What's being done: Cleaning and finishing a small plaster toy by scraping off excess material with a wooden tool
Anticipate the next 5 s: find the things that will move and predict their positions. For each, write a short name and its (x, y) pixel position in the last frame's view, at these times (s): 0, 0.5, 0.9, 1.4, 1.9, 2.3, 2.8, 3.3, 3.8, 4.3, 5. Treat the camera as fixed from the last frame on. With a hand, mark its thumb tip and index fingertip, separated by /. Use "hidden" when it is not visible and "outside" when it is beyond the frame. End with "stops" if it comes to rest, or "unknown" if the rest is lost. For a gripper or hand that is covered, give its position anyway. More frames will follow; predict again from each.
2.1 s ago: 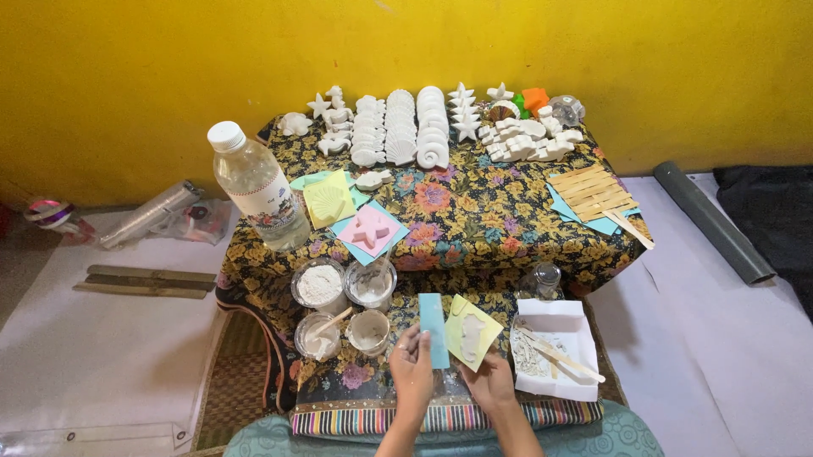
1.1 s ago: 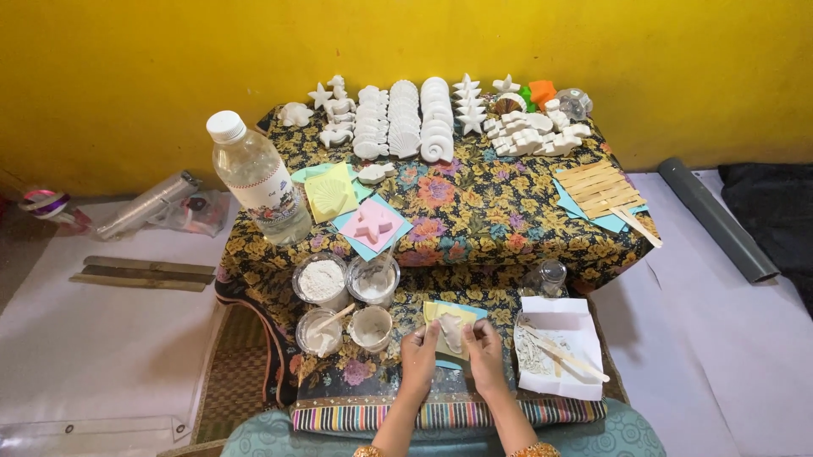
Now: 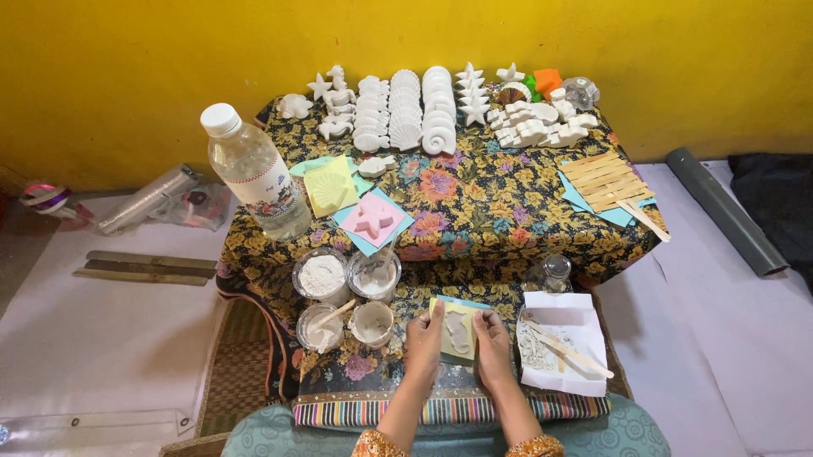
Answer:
yellow silicone seahorse mold: (456, 330) (459, 330) (516, 324) (560, 328) (563, 310) (570, 316) (569, 323) (562, 323) (557, 314) (556, 307) (550, 308)
white plaster seahorse: (457, 331) (460, 330) (519, 326) (567, 329) (574, 325) (580, 322) (589, 317) (598, 319) (592, 317) (596, 326) (592, 320)
left hand: (439, 305)/(448, 325) (440, 302)/(450, 319) (497, 294)/(503, 314) (546, 304)/(548, 315) (561, 310)/(561, 309) (565, 316)/(567, 321) (556, 312)/(559, 316) (534, 310)/(538, 315) (577, 334)/(528, 296) (556, 314)/(537, 290) (552, 327)/(528, 297)
right hand: (475, 316)/(471, 323) (479, 309)/(474, 321) (538, 307)/(535, 311) (575, 313)/(573, 313) (572, 335)/(581, 305) (569, 334)/(579, 305) (587, 322)/(584, 301) (618, 316)/(601, 301) (610, 313)/(594, 298) (593, 309)/(580, 294) (565, 314)/(575, 311)

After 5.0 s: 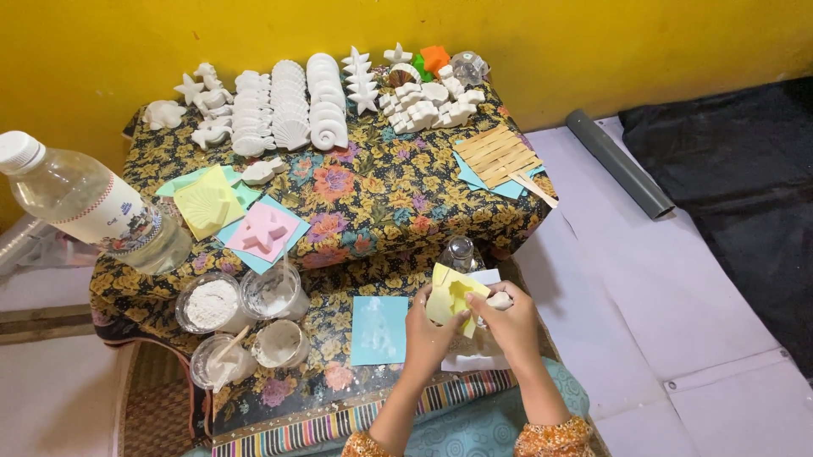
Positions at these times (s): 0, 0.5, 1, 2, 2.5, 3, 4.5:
yellow silicone seahorse mold: (455, 298) (381, 313) (374, 313) stops
white plaster seahorse: (498, 302) (487, 315) (473, 309) (471, 312) (481, 315) (486, 309) (479, 324)
left hand: (461, 316)/(437, 289) (381, 318)/(352, 298) (472, 330)/(466, 303) (477, 331)/(463, 305) (478, 335)/(475, 303) (461, 311)/(468, 301) (475, 319)/(478, 301)
right hand: (472, 300)/(482, 295) (501, 298)/(485, 279) (489, 308)/(480, 287) (483, 320)/(481, 314) (496, 312)/(491, 296) (506, 316)/(504, 297) (491, 314)/(485, 312)

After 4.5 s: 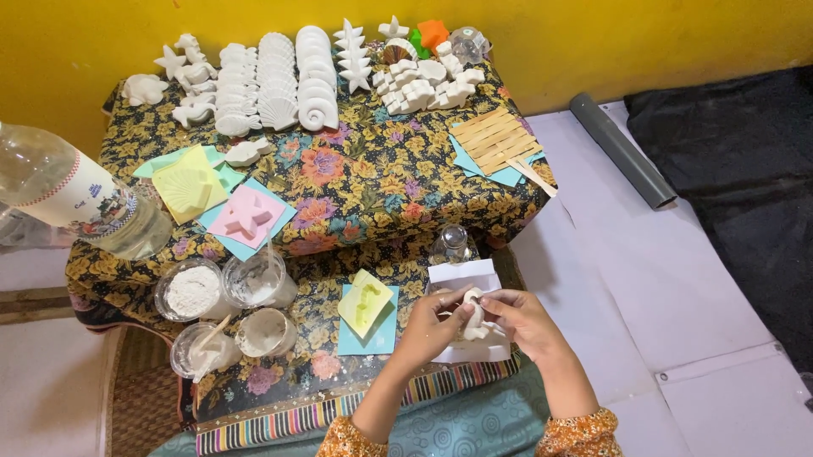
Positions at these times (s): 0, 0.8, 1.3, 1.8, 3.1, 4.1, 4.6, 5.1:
wooden scraping stick: (480, 326) (480, 326) (480, 326) (480, 326) hidden (504, 312) (484, 312) (488, 317)
left hand: (470, 310)/(474, 291) (469, 309)/(481, 291) (480, 325)/(481, 287) (470, 314)/(467, 296) (473, 320)/(469, 299) (444, 306)/(459, 303) (452, 310)/(468, 308) (458, 313)/(473, 308)
right hand: (487, 303)/(481, 301) (489, 309)/(483, 305) (497, 311)/(483, 298) (498, 319)/(492, 300) (493, 295)/(483, 312) (514, 327)/(512, 313) (488, 322)/(489, 320) (481, 323)/(492, 328)

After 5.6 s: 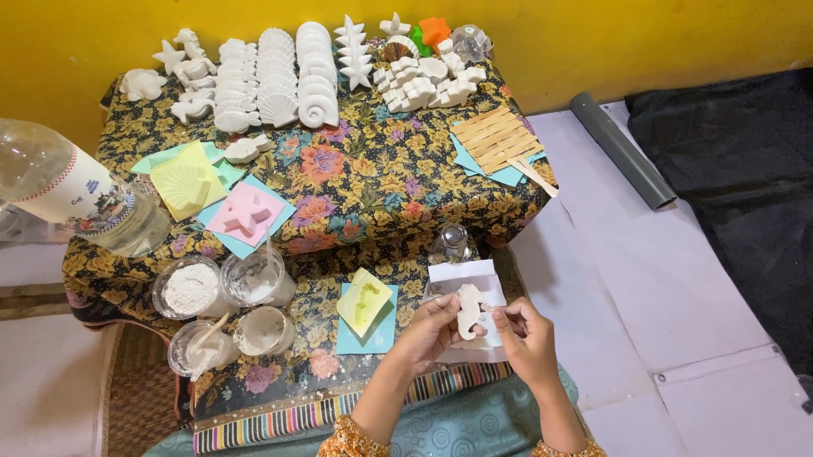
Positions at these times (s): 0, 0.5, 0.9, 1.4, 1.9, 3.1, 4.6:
left hand: (459, 305)/(472, 296) (463, 301)/(466, 277) (465, 306)/(474, 285) (465, 304)/(472, 280) (468, 301)/(476, 280) (464, 323)/(467, 299) (466, 323)/(471, 299)
right hand: (494, 314)/(498, 323) (497, 325)/(498, 317) (487, 320)/(487, 311) (487, 318)/(489, 313) (486, 319)/(489, 315) (494, 315)/(492, 305) (488, 315)/(488, 301)

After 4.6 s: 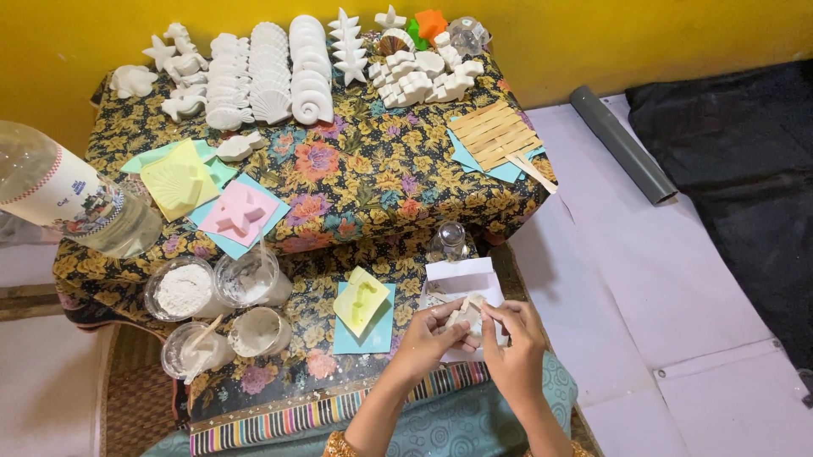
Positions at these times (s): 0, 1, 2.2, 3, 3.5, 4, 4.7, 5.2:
white plaster seahorse: (469, 317) (454, 313) (458, 315) (460, 321) (456, 316) (451, 301) (455, 304) (459, 302)
wooden scraping stick: (483, 308) (509, 302) (492, 314) (488, 311) (493, 311) (494, 315) (479, 319) (487, 312)
left hand: (465, 327)/(470, 302) (465, 317)/(461, 304) (470, 322)/(470, 310) (472, 326)/(468, 311) (468, 330)/(460, 313) (453, 302)/(454, 301) (455, 302)/(459, 302) (459, 305)/(462, 305)
right hand: (487, 319)/(487, 305) (498, 298)/(486, 285) (488, 319)/(492, 316) (481, 318)/(480, 309) (479, 316)/(478, 303) (490, 320)/(488, 315) (480, 326)/(483, 324) (476, 314)/(477, 314)

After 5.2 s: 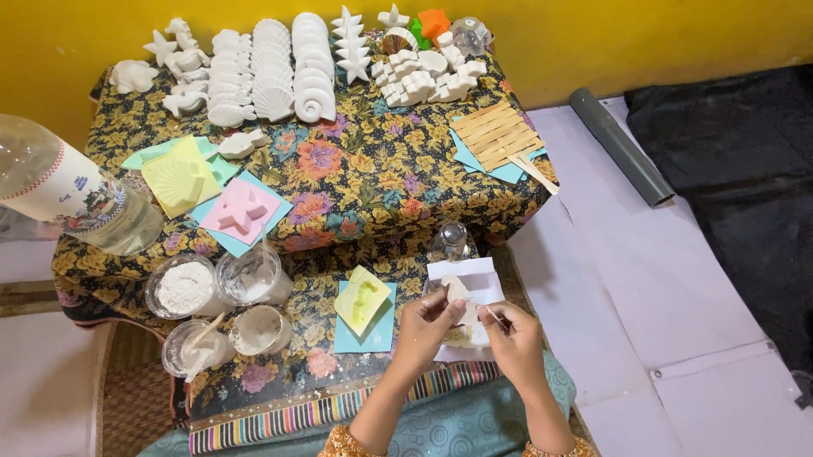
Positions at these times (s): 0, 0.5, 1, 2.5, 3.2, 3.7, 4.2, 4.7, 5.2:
white plaster seahorse: (461, 302) (465, 302) (471, 303) (472, 302) (471, 315) (468, 315) (469, 320) (467, 320) (462, 311)
wooden scraping stick: (489, 312) (508, 311) (484, 320) (502, 320) (511, 318) (492, 320) (488, 312) (486, 312) (505, 319)
left hand: (461, 305)/(465, 305) (463, 320)/(458, 298) (466, 322)/(466, 295) (472, 325)/(468, 294) (468, 327)/(465, 299) (463, 319)/(462, 308) (463, 325)/(462, 312) (457, 324)/(459, 311) (460, 312)/(457, 291)
right hand: (479, 314)/(479, 314) (513, 316)/(506, 303) (486, 327)/(489, 321) (476, 316)/(480, 308) (484, 312)/(484, 294) (494, 327)/(494, 321) (492, 323)/(498, 320) (487, 322)/(494, 321) (486, 317)/(480, 314)

